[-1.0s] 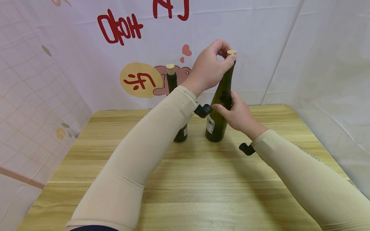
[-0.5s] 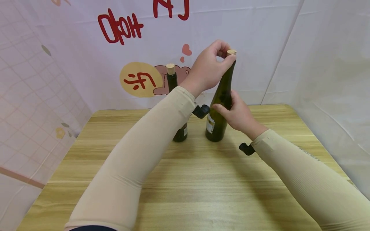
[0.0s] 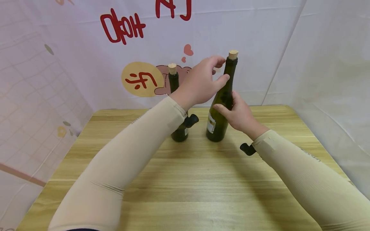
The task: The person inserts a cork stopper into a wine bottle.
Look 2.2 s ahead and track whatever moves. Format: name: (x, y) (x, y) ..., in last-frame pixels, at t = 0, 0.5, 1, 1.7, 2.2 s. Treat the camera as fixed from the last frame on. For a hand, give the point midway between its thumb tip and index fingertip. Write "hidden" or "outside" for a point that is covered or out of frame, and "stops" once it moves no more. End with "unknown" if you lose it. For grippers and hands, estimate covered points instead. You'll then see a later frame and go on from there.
left hand: (228, 67) (213, 98) (203, 119) (175, 148) (155, 138)

